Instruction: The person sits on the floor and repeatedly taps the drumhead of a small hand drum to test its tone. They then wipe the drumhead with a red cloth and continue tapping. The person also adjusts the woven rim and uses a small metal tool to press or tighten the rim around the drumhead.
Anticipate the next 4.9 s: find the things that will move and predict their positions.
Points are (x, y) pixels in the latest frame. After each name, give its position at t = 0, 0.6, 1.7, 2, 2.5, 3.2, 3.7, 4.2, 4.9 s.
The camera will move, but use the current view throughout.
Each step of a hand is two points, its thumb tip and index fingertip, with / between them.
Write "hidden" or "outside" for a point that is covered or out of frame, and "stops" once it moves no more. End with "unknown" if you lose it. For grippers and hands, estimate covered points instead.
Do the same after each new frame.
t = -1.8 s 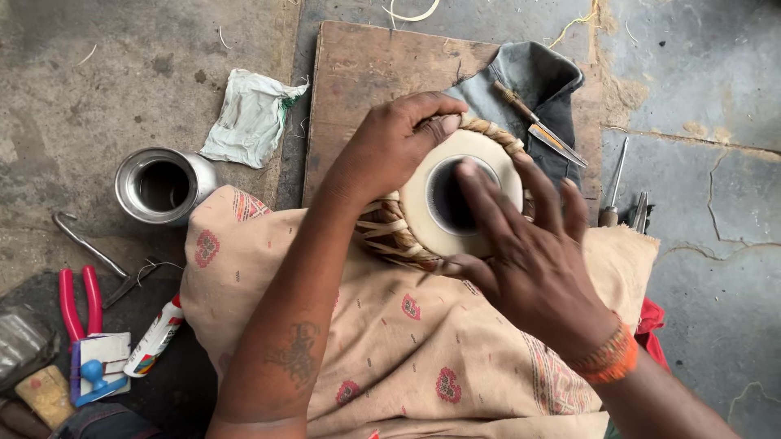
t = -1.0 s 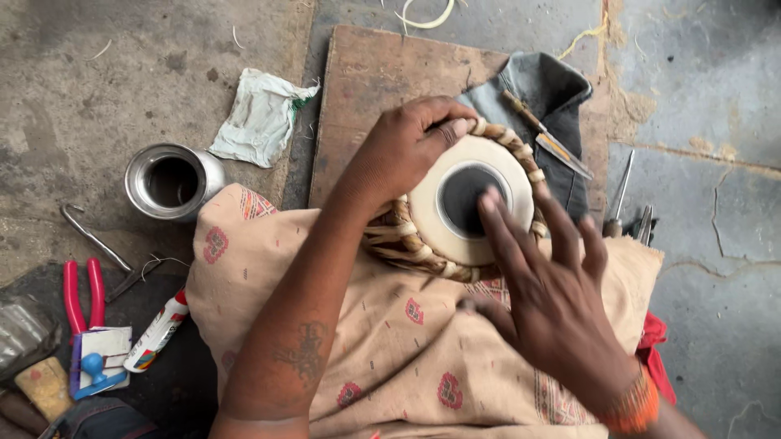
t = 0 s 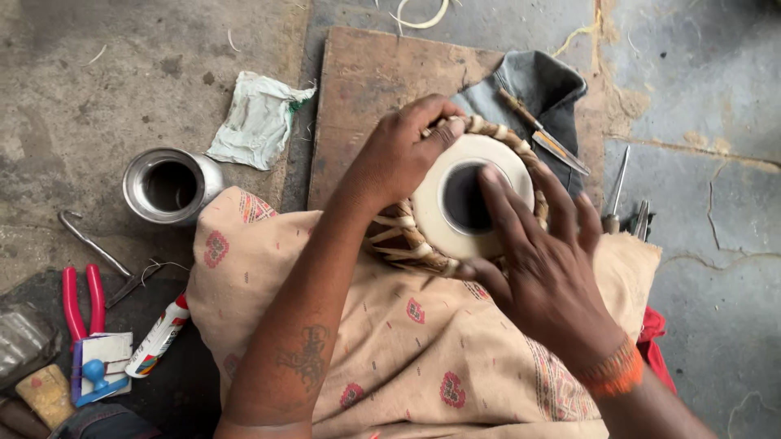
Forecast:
left hand: (464, 124)/(460, 116) (455, 120)/(452, 113) (463, 128)/(467, 115) (461, 123)/(465, 113) (445, 127)/(429, 122) (463, 131)/(467, 121) (430, 131)/(419, 127) (463, 132)/(464, 120) (468, 125)/(468, 116)
right hand: (453, 279)/(486, 184) (463, 280)/(520, 160) (456, 296)/(520, 170) (448, 291)/(513, 164) (473, 291)/(520, 168) (458, 303)/(480, 196) (459, 281)/(492, 182) (444, 308)/(483, 199) (447, 299)/(485, 196)

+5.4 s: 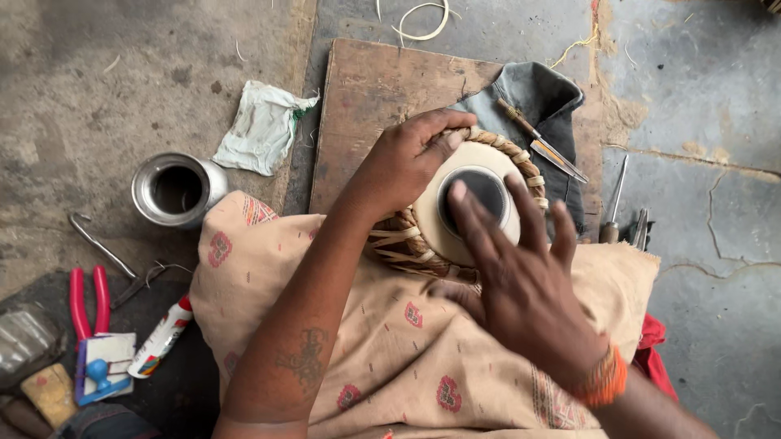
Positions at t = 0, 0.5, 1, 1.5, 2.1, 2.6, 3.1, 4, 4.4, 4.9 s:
left hand: (462, 139)/(470, 122) (432, 143)/(425, 128) (461, 136)/(467, 128) (460, 130)/(466, 120) (447, 135)/(451, 116) (436, 140)/(438, 118) (456, 135)/(464, 120) (452, 135)/(455, 123) (455, 132)/(455, 106) (435, 132)/(422, 122)
right hand: (438, 299)/(469, 202) (456, 291)/(491, 204) (442, 308)/(480, 209) (439, 276)/(470, 187) (419, 296)/(444, 202) (431, 282)/(483, 193) (419, 287)/(439, 195) (423, 317)/(446, 215) (433, 291)/(460, 194) (447, 268)/(483, 182)

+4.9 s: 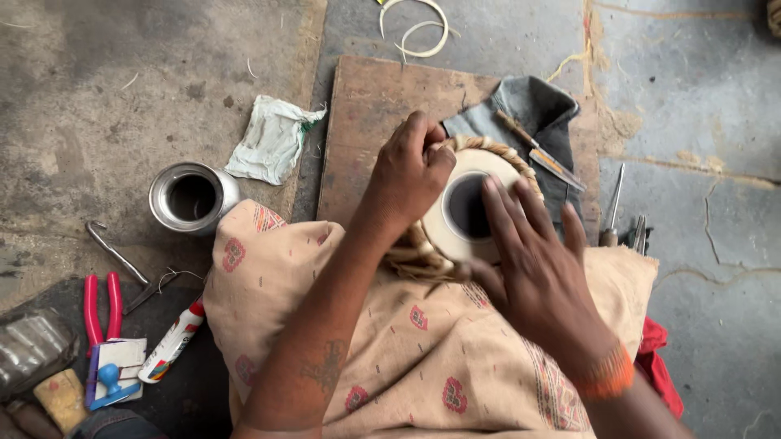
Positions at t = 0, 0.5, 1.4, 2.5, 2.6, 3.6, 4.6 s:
small hand drum with woven rim: (466, 209) (468, 205) (464, 205) (487, 199) (500, 190) (491, 231) (436, 211)
left hand: (443, 144)/(430, 135) (455, 147)/(463, 127) (454, 137)/(463, 126) (478, 133)/(487, 124) (484, 127)/(494, 124) (471, 140)/(482, 151) (491, 191)/(472, 117)
right hand: (456, 272)/(489, 190) (432, 313)/(457, 218) (606, 242)/(551, 150) (485, 256)/(489, 164) (359, 253)/(322, 195) (166, 227)/(183, 227) (712, 335)/(719, 322)

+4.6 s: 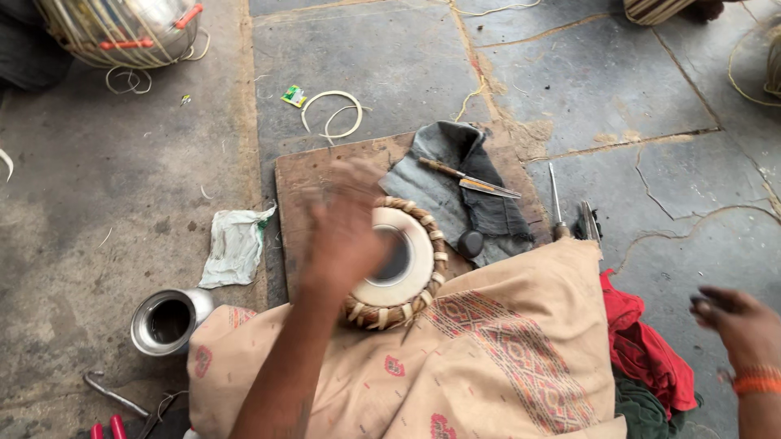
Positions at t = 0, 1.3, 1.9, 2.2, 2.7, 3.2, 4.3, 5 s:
small hand drum with woven rim: (381, 261) (377, 258) (384, 243) (376, 250) stops
red cloth: (644, 348) (644, 348) (653, 328) (658, 335) (628, 354) (651, 355) (561, 342) (546, 337)
left hand: (418, 229)/(380, 176) (456, 334)/(407, 239) (337, 227)/(332, 201) (332, 263)/(305, 243) (386, 335)/(354, 257) (405, 321)/(384, 267) (497, 312)/(530, 321) (501, 314)/(540, 315)
right hand: (691, 290)/(692, 275) (640, 289)/(650, 269) (677, 287)/(678, 301) (667, 295)/(676, 287) (603, 332)/(624, 306) (660, 293)/(674, 302) (524, 345)/(530, 344) (531, 351)/(533, 344)

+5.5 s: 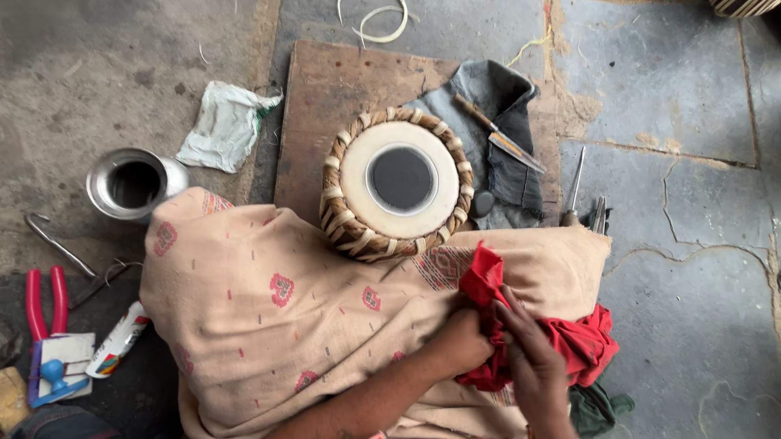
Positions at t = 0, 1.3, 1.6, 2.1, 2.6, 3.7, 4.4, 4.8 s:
red cloth: (537, 329) (545, 332) (542, 340) (546, 342) (589, 340) (586, 346) (602, 330) (602, 330)
left hand: (510, 337)/(510, 323) (518, 314)/(522, 273) (488, 297)/(493, 260) (512, 316)/(518, 291) (520, 336)/(526, 307) (405, 115)/(409, 109) (486, 278)/(535, 240) (510, 319)/(569, 275)
right hand: (507, 333)/(502, 297) (520, 301)/(532, 258) (456, 403)/(471, 311) (525, 299)/(554, 245) (609, 305)/(612, 293) (562, 339)/(579, 318) (399, 276)/(455, 203) (398, 271)/(465, 193)

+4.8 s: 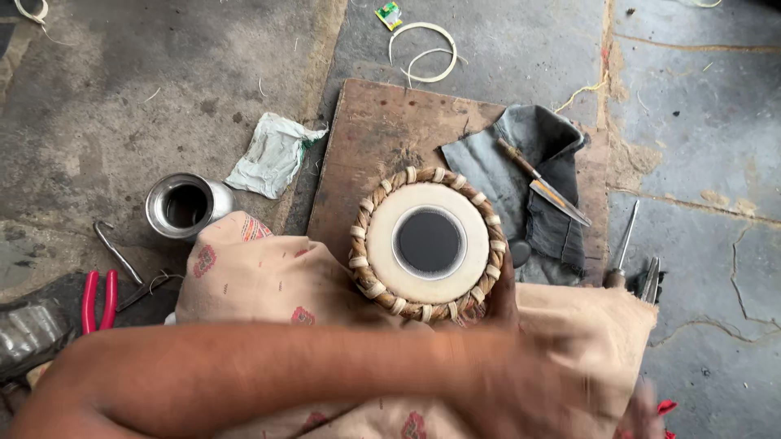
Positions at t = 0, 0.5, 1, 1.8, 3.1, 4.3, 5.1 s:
left hand: (538, 393)/(609, 354) (523, 424)/(570, 369) (479, 269)/(501, 234) (473, 246)/(518, 202) (519, 322)/(587, 266) (488, 244)/(515, 205) (515, 340)/(517, 307)
right hand: (422, 320)/(500, 247) (431, 319)/(507, 244) (434, 318)/(503, 249) (429, 314)/(499, 242) (435, 315)/(489, 244) (450, 307)/(505, 233) (450, 313)/(483, 250)

